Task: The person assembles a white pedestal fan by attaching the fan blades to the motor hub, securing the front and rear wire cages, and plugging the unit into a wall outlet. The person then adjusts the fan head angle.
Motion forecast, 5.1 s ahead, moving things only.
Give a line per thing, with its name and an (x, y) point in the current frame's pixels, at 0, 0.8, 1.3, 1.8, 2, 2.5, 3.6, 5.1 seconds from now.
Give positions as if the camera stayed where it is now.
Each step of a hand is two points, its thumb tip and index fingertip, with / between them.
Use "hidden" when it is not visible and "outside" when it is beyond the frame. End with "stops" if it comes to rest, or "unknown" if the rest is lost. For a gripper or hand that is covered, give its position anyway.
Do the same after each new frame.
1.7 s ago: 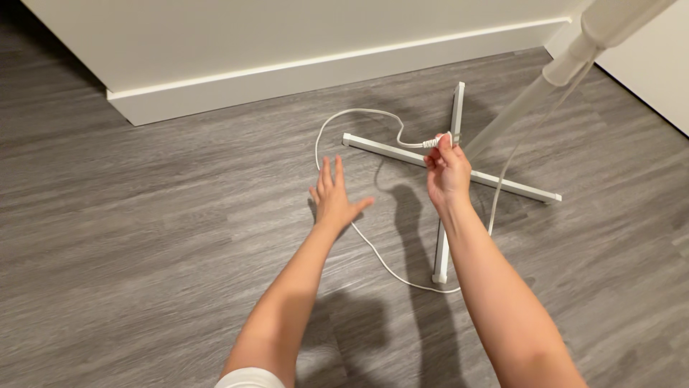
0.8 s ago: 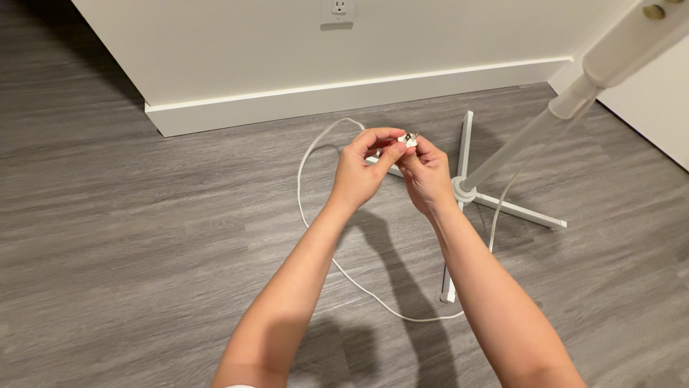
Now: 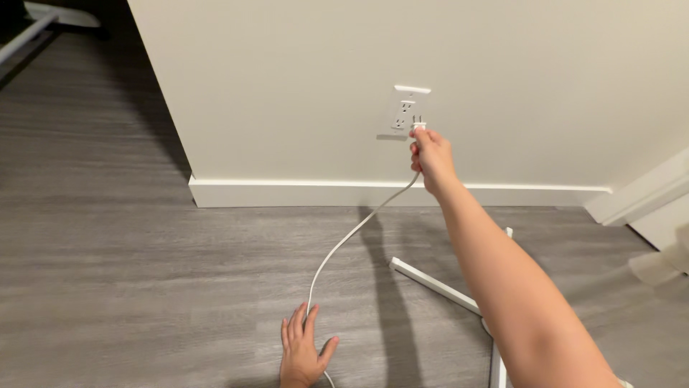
white power plug with cord: (418, 128) (407, 115) (408, 111) (408, 111) (408, 111) (400, 124) stops
left hand: (335, 338)/(314, 304) (340, 344)/(316, 307) (342, 346)/(317, 309) (342, 349)/(316, 312) (342, 348)/(317, 311) (339, 336)/(308, 294) outside outside
right hand: (418, 128)/(410, 136) (407, 114)/(403, 124) (409, 112)/(406, 120) (409, 112)/(406, 120) (408, 111)/(406, 119) (504, 175)/(517, 156) outside outside

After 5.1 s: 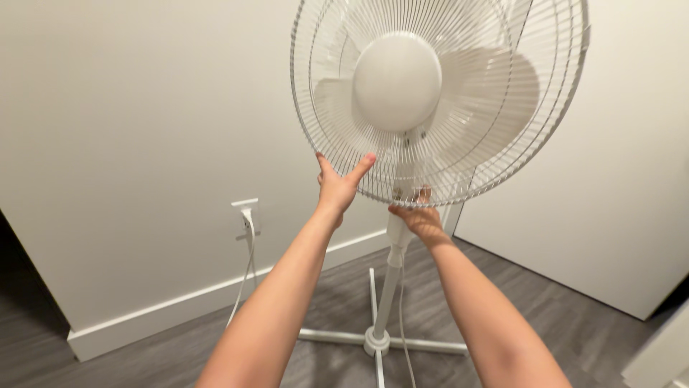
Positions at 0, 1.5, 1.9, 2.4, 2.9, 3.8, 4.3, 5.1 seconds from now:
left hand: (373, 159)/(314, 151) (372, 163)/(316, 158) (372, 162)/(316, 159) (371, 162)/(317, 156) (341, 163)/(294, 172) (83, 131)/(90, 176) (140, 107)/(149, 145) (354, 97)/(319, 58)
right hand: (390, 208)/(423, 184) (388, 214)/(425, 190) (387, 212)/(417, 191) (392, 213)/(406, 193) (435, 210)/(407, 205) (456, 246)/(501, 250) (418, 228)/(470, 221) (392, 200)/(406, 173)

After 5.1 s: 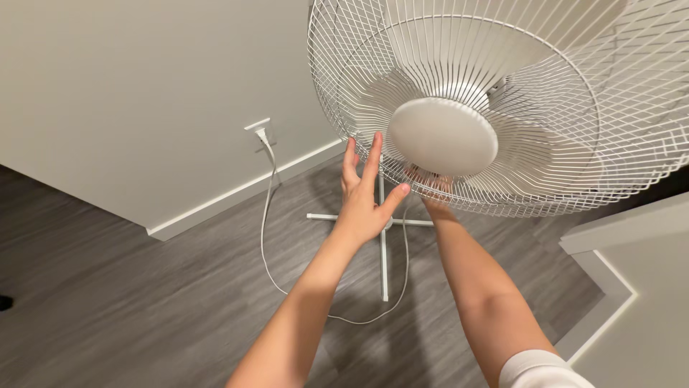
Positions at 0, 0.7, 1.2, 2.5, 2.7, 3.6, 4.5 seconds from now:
left hand: (408, 188)/(376, 136) (407, 191)/(375, 136) (401, 191)/(373, 136) (326, 225)/(286, 189) (327, 226)/(287, 190) (322, 222)/(276, 188) (322, 226)/(274, 189)

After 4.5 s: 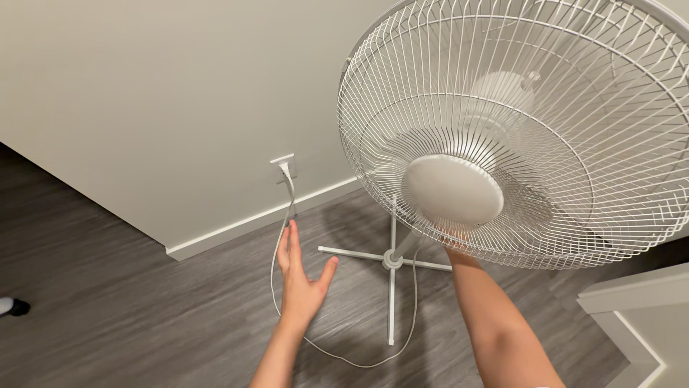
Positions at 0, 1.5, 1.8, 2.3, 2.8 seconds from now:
left hand: (335, 260)/(290, 221) (327, 261)/(281, 228) (324, 260)/(278, 227) (310, 268)/(269, 231) (240, 253)/(203, 212)
right hand: (424, 197)/(442, 177) (433, 189)/(448, 179) (432, 199)/(436, 189) (434, 261)/(467, 248) (527, 286)/(584, 256)

